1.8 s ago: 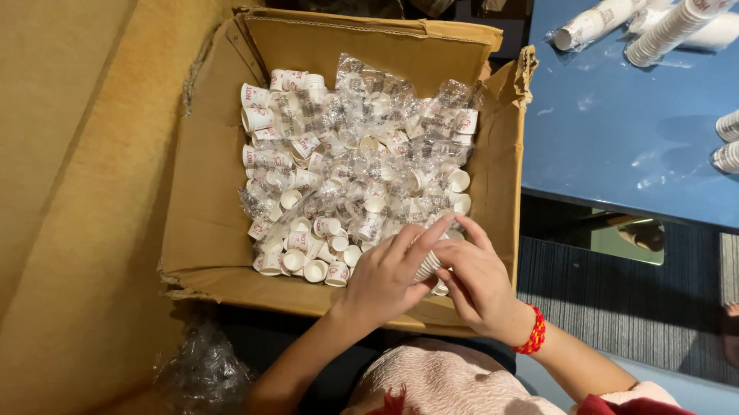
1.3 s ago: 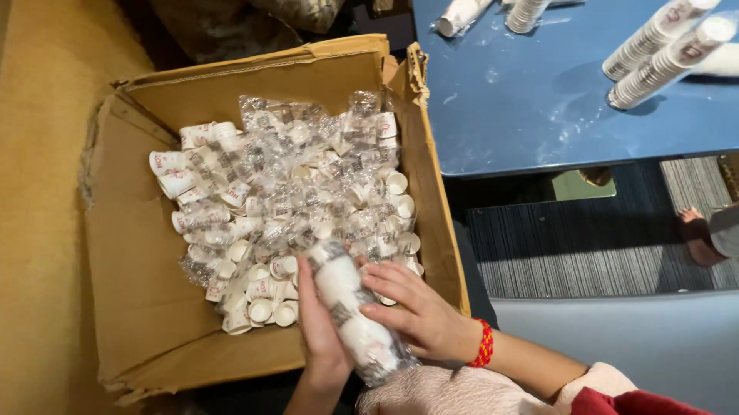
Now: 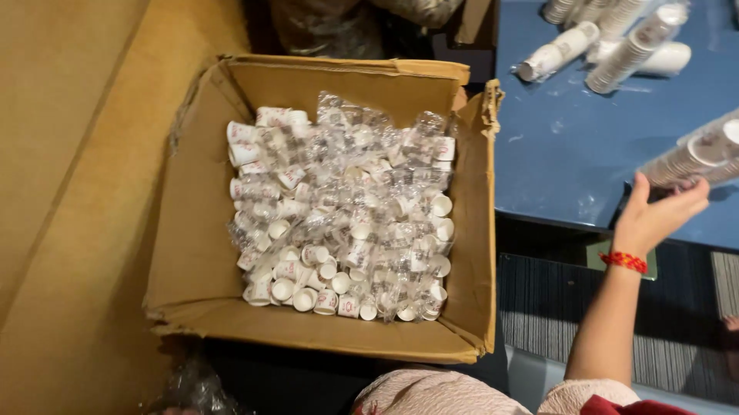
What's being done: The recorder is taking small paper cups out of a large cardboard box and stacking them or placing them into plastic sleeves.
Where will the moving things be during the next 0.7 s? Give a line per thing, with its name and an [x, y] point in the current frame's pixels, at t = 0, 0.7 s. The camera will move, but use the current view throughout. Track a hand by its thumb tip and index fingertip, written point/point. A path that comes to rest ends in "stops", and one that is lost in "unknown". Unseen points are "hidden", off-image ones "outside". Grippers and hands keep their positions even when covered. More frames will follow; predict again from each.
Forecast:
plastic-sleeved stack of paper cups: [684, 159] [648, 189]
left hand: [134, 414]/[140, 403] outside
right hand: [639, 185]/[700, 177] [631, 297]/[645, 289]

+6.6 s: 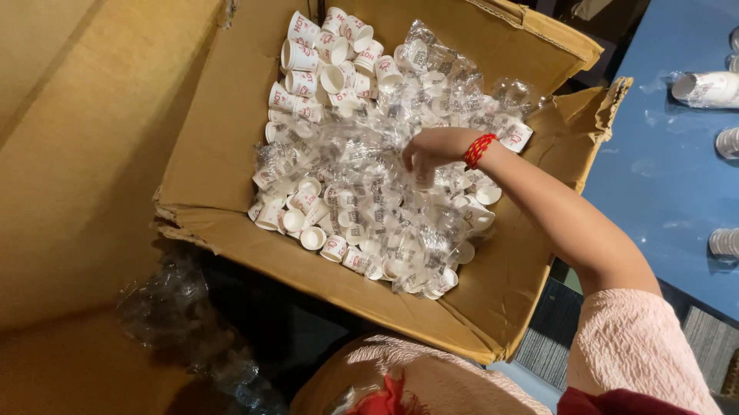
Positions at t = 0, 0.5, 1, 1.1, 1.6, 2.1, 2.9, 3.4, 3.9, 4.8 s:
stack of nested white paper cups: hidden hidden hidden hidden [372, 132] [375, 133] [392, 135] [397, 146] [401, 162] [388, 103]
bunch of clear plastic sleeves: [387, 173] [404, 160] [383, 202] stops
small white paper cup: hidden hidden [412, 194] [409, 162] [388, 122] hidden hidden hidden hidden hidden
right hand: [420, 173]/[409, 169] [452, 98]/[462, 58] [400, 185]/[365, 165] [410, 144]/[385, 122] [385, 126]/[376, 91] [441, 100]/[444, 86] outside unknown

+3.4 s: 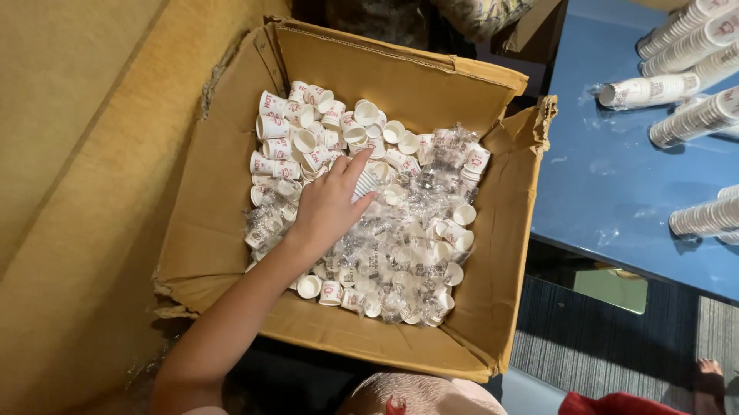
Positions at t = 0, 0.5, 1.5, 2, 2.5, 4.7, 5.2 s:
stack of nested white paper cups: [363, 182] [370, 195] [349, 146] [285, 179] [287, 231] [299, 259] [285, 254]
left hand: [371, 195]/[365, 149] [380, 208]/[379, 168] [360, 161]/[351, 124] [301, 193]/[280, 152] [306, 244]/[290, 197] [312, 269]/[294, 235] [300, 267]/[282, 227]

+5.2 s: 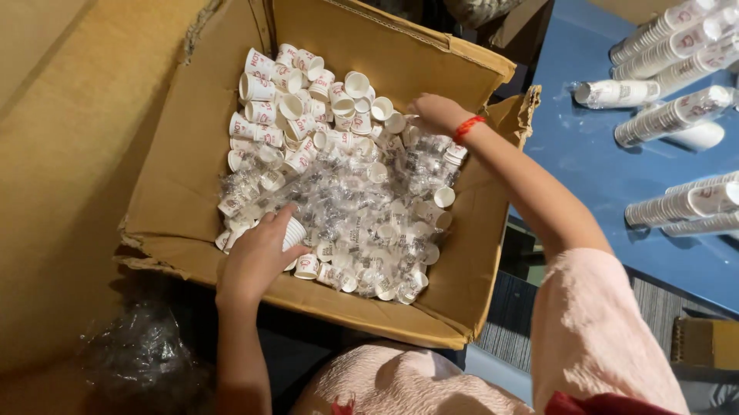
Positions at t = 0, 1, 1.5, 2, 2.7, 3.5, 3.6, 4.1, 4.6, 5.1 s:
stack of nested white paper cups: [291, 234] [317, 224] [325, 245] [324, 248] [321, 230] [312, 229] [316, 223] [329, 245] [338, 235] [335, 239]
bunch of clear plastic sleeves: [352, 207] [362, 225] [353, 212] [353, 212] [353, 212] [353, 212] [353, 212] [353, 212] [298, 188] [361, 113]
left hand: [306, 249]/[289, 206] [338, 235]/[314, 191] [335, 266]/[323, 222] [334, 269]/[323, 226] [339, 249]/[305, 187] [329, 236]/[306, 182] [331, 236]/[314, 190] [336, 265]/[330, 223] [348, 248]/[339, 206] [337, 259]/[333, 216]
right hand: [413, 122]/[414, 115] [333, 183]/[327, 190] [423, 145]/[429, 141] [433, 120]/[431, 114] [346, 220]/[326, 191] [326, 209]/[297, 171] [331, 179]/[310, 149] [415, 203]/[417, 198] [320, 258]/[307, 251] [394, 159]/[391, 147]

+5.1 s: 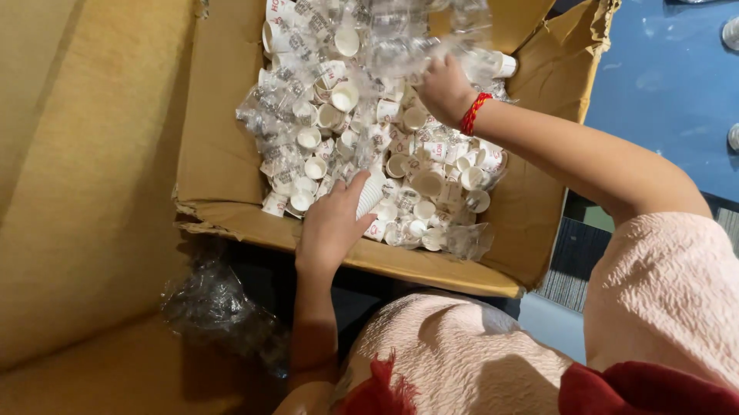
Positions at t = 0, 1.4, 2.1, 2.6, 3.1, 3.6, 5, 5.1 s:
stack of nested white paper cups: [368, 194] [398, 152] [362, 114] [347, 83] [338, 68] [335, 61] [382, 213] [382, 214]
bunch of clear plastic sleeves: [387, 52] [366, 103] stops
left hand: [373, 214]/[365, 169] [421, 179]/[381, 99] [365, 69]/[357, 54] [360, 81]/[332, 50] [354, 72]/[320, 36] [351, 62]/[313, 9] [393, 209]/[364, 158] [393, 211]/[363, 158]
right hand: [429, 105]/[426, 92] [438, 110]/[406, 67] [397, 72]/[392, 67] [369, 197]/[367, 188] [315, 227]/[304, 214] [388, 120]/[390, 109] [417, 172]/[414, 160] [414, 173]/[413, 161]

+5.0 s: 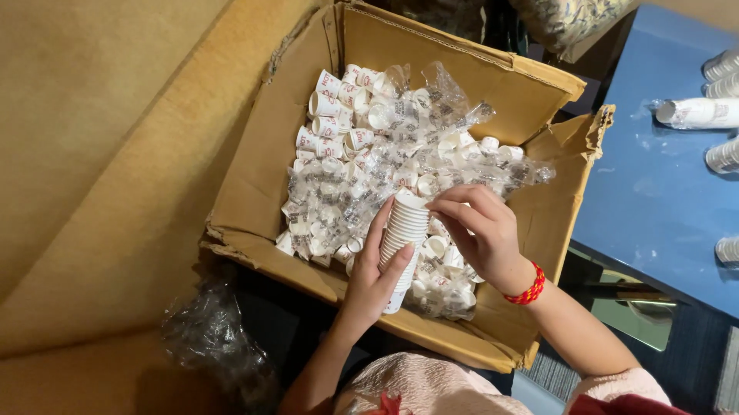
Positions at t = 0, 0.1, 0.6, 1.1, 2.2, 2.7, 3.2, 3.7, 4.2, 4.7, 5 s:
left hand: [410, 246]/[390, 199] [410, 247]/[389, 199] [409, 245]/[391, 198] [410, 246]/[395, 201] [407, 246]/[393, 203] [407, 246]/[407, 221] [404, 245]/[405, 229] [391, 238]/[400, 226] [396, 240]/[403, 226] [400, 247]/[401, 220] [399, 247]/[400, 221]
right hand: [435, 216]/[435, 205] [433, 216]/[434, 205] [437, 217]/[429, 211] [433, 224]/[430, 214] [429, 229]/[424, 213] [428, 233]/[422, 219] [426, 240]/[419, 222] [423, 242]/[416, 222] [423, 245]/[415, 222] stops

